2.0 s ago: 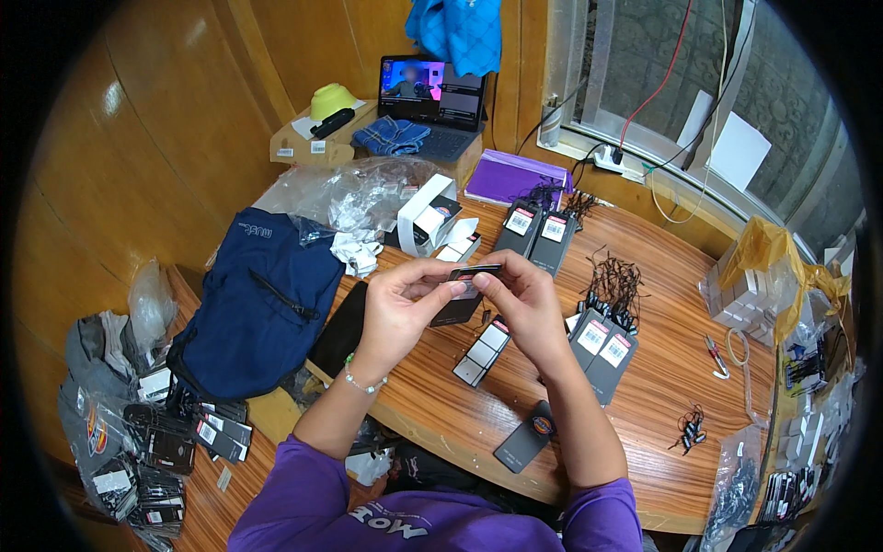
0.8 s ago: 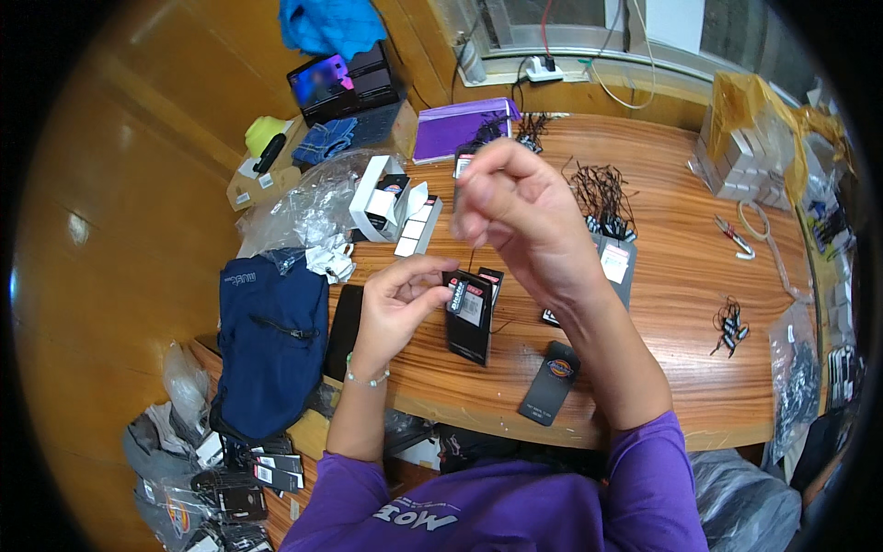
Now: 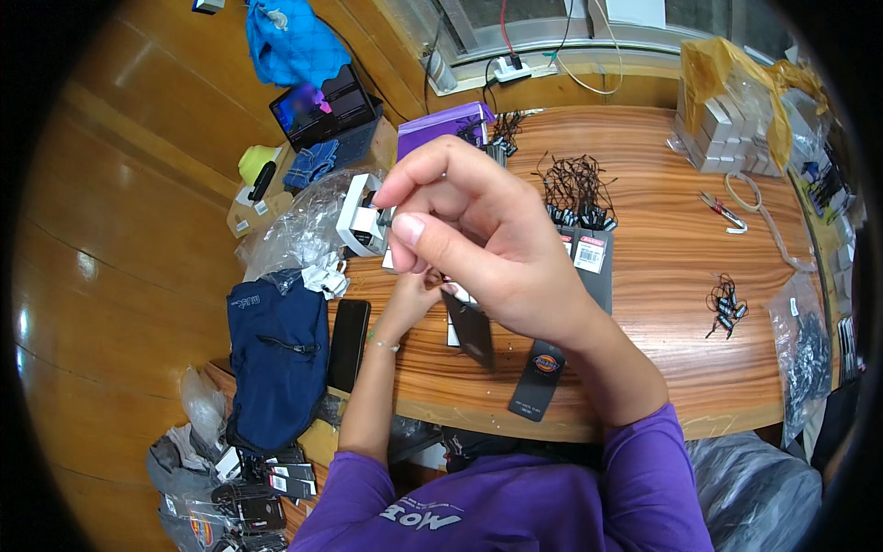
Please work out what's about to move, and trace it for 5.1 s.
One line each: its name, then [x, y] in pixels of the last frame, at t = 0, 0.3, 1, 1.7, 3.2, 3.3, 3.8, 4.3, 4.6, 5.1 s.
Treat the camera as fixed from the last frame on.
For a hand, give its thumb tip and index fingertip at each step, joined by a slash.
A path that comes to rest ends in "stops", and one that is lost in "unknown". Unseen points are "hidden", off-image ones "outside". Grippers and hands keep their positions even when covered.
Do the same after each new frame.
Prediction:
black barcode hang tag with string: [470, 328] [407, 282] [387, 305] [388, 276] [428, 290] [440, 285] [420, 287] [430, 299] [399, 294] [404, 311]
left hand: [447, 283]/[442, 254] [391, 264]/[380, 254] [381, 275]/[370, 260] [378, 274]/[373, 262] [397, 285]/[393, 278] [401, 287]/[400, 283] [406, 278]/[402, 277] [427, 297]/[419, 285] [392, 275]/[390, 258] [355, 270]/[354, 261]
right hand: [399, 232]/[385, 208] [394, 259]/[390, 236] [388, 262]/[387, 249] [393, 257]/[389, 239] [441, 163]/[432, 163] [449, 159]/[434, 157] [423, 196]/[416, 174] [417, 199]/[413, 181] [394, 233]/[391, 218] [385, 264]/[377, 245]

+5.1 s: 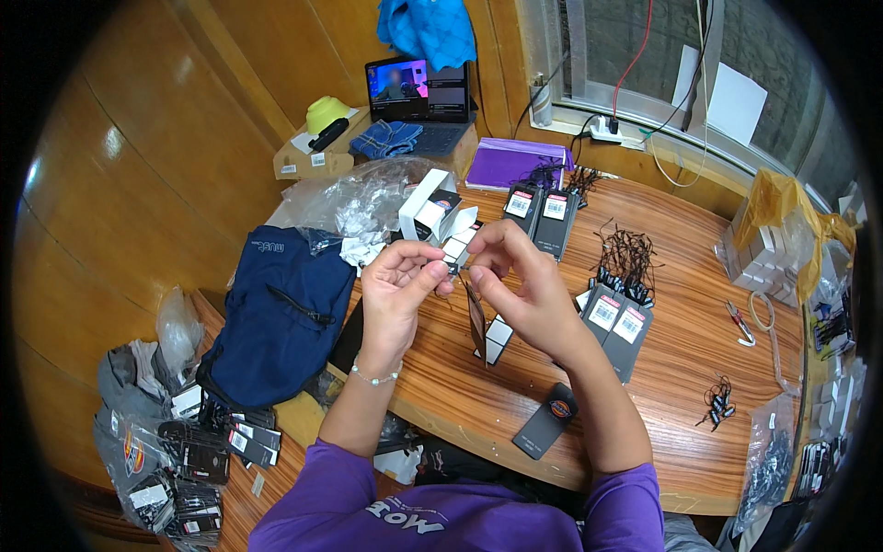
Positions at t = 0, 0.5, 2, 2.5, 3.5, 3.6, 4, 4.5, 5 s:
black barcode hang tag with string: [477, 322] [489, 320] [482, 338] [427, 345] [483, 317] [486, 290] [492, 306] [573, 293] [594, 318]
left hand: [440, 264]/[440, 255] [452, 277]/[449, 265] [447, 289]/[450, 279] [353, 274]/[355, 263] [452, 267]/[421, 223] [482, 286]/[450, 242] [491, 281]/[469, 240] [573, 275]/[576, 242] [585, 299]/[596, 277]
right hand: [479, 271]/[478, 250] [479, 277]/[481, 257] [462, 281]/[459, 253] [633, 271]/[488, 199] [479, 244]/[467, 275] [499, 227]/[481, 256] [508, 218]/[485, 235] [623, 179]/[607, 177] [687, 196]/[671, 197]

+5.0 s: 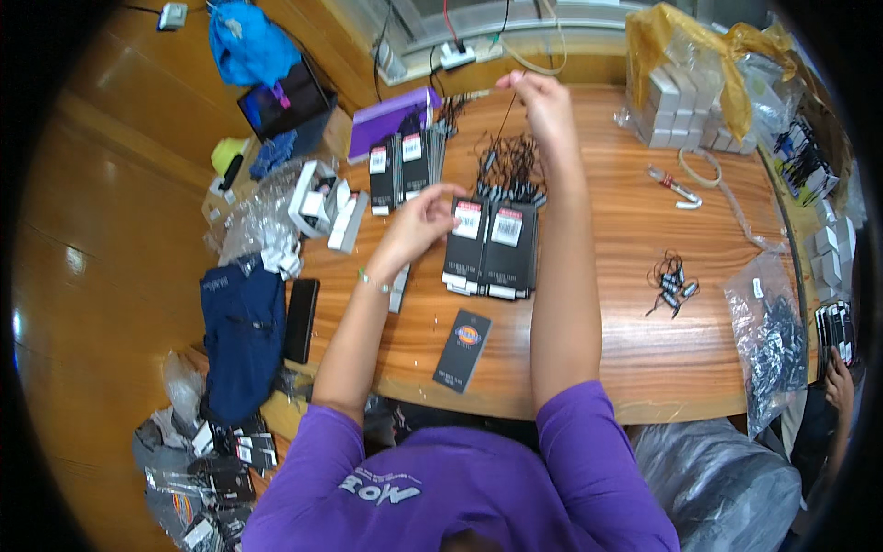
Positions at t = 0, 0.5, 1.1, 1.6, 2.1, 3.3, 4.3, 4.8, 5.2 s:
narrow tag with three white panels: [399, 288] [399, 288] [402, 270] [344, 213] hidden hidden hidden hidden hidden
stack of narrow white-paneled tags: [348, 221] [348, 221] [348, 221] [348, 221] [355, 208] [356, 227] [372, 227] [341, 222] [314, 218]
left hand: [459, 222]/[464, 197] [444, 228]/[434, 196] [414, 273]/[395, 259] [355, 220]/[342, 214] [365, 215]/[347, 197] [372, 218]/[349, 203] [417, 227]/[403, 213] [420, 228]/[408, 217] [335, 207]/[328, 201]
right hand: [512, 75]/[499, 85] [512, 118]/[514, 127] [478, 86]/[485, 82] [425, 107]/[431, 103] [444, 98]/[445, 96] [357, 170]/[367, 148] [353, 234]/[344, 190] [372, 236]/[369, 215] [344, 231]/[330, 174]

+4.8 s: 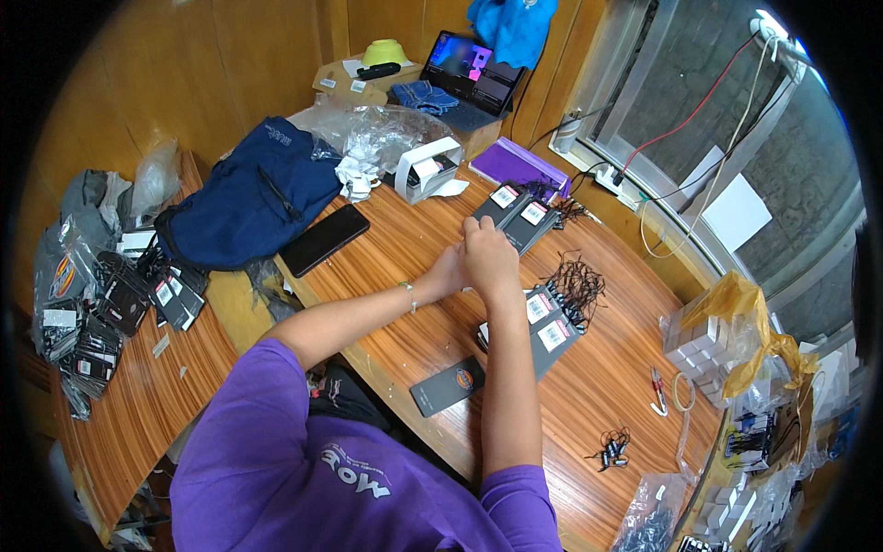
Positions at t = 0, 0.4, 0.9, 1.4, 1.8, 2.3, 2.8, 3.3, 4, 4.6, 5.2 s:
stack of narrow white-paneled tags: [459, 214] [450, 192] [439, 185] [424, 192] [426, 195] [427, 201] [420, 208] [434, 212] [498, 215] [485, 210] [464, 204]
left hand: [487, 269]/[486, 253] [471, 202]/[464, 189] [454, 189]/[454, 180] [404, 157]/[457, 135] [418, 160]/[451, 141] [441, 179]/[451, 162] [436, 185]/[448, 166] [448, 190]/[469, 172] [387, 186]/[384, 189] [383, 195]/[378, 195] [435, 195]/[434, 197]
right hand: [462, 245]/[472, 228] [466, 228]/[499, 181] [439, 222]/[458, 203] [442, 215]/[416, 216] [447, 215]/[417, 218] [407, 241]/[415, 218] [433, 231]/[413, 226] [459, 219]/[412, 211] [515, 212]/[469, 200] [495, 203]/[461, 201] [463, 202]/[449, 192]

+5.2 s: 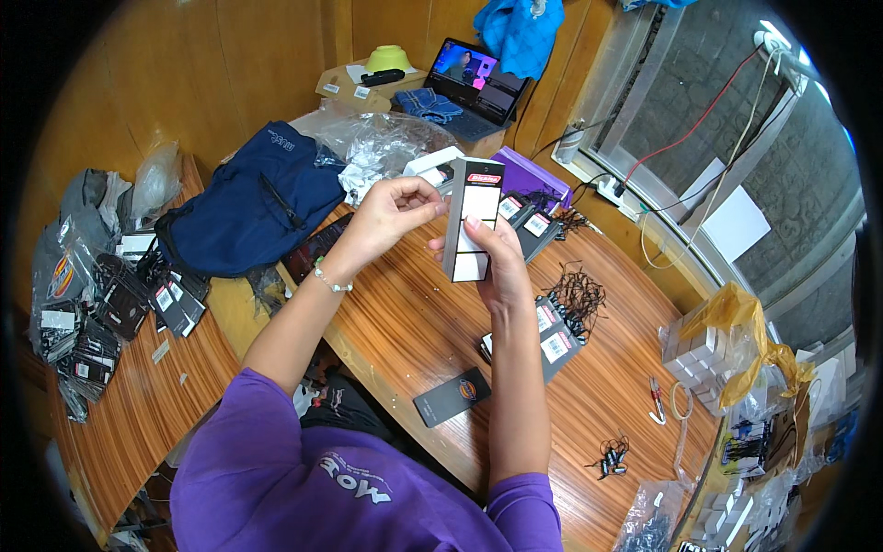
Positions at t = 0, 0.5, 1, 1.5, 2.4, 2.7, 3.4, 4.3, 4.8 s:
stack of narrow white-paneled tags: [473, 219] [493, 220] [468, 243] [454, 258] [452, 244] [465, 233] [453, 229] [369, 281] [412, 269]
yellow rubber band: [441, 203] [439, 218] [422, 198] [436, 222] [448, 244] [463, 228] [451, 225] [357, 284] [353, 279]
left hand: [441, 207]/[440, 208] [414, 188]/[437, 194] [428, 216]/[435, 174] [426, 263]/[456, 211] [441, 232]/[463, 168] [447, 218]/[476, 167] [460, 184]/[479, 157] [374, 275]/[375, 245] [378, 219]/[374, 220]
right hand: [470, 215]/[455, 205] [493, 211]/[460, 208] [475, 244]/[438, 235] [461, 263]/[419, 257] [471, 241]/[426, 232] [487, 223]/[437, 224] [469, 215]/[426, 215] [505, 213]/[505, 196] [501, 221]/[499, 207]

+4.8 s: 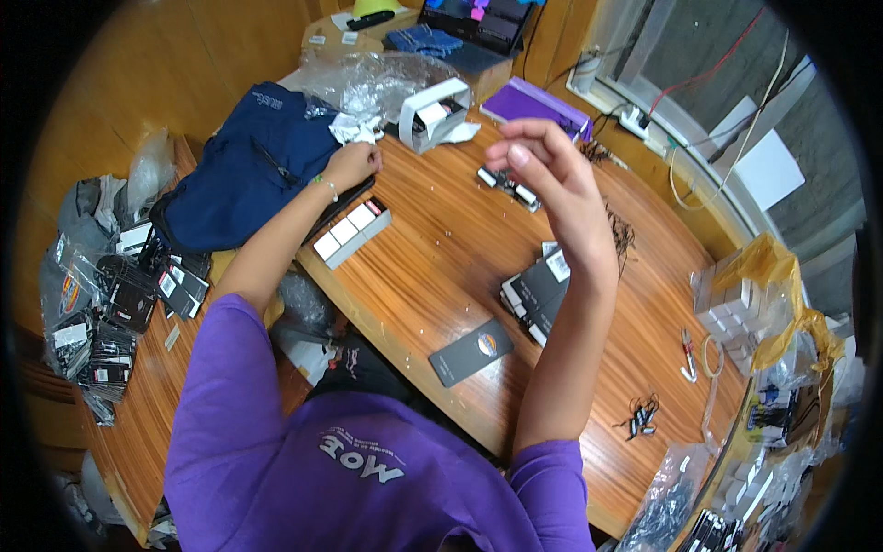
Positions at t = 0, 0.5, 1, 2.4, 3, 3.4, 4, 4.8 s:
thick stack of black logo tags: [436, 117] [436, 117] [436, 117] [430, 126] [429, 126] [437, 131] [447, 151] [473, 179]
yellow rubber band: hidden [397, 143] [479, 158] [610, 163] [626, 168] [630, 172] [624, 163] [567, 147]
left hand: [378, 165]/[374, 167] [398, 145]/[393, 140] [477, 161]/[463, 140] [449, 116]/[428, 116] [441, 120]/[430, 130] [449, 129]/[433, 137] [458, 164]/[451, 130] [486, 200]/[468, 153]
right hand: [507, 150]/[504, 135] [512, 141]/[503, 134] [488, 156]/[490, 167] [618, 141]/[566, 91] [637, 152]/[582, 92] [630, 153]/[590, 91] [631, 152]/[576, 91] [541, 132]/[581, 79]

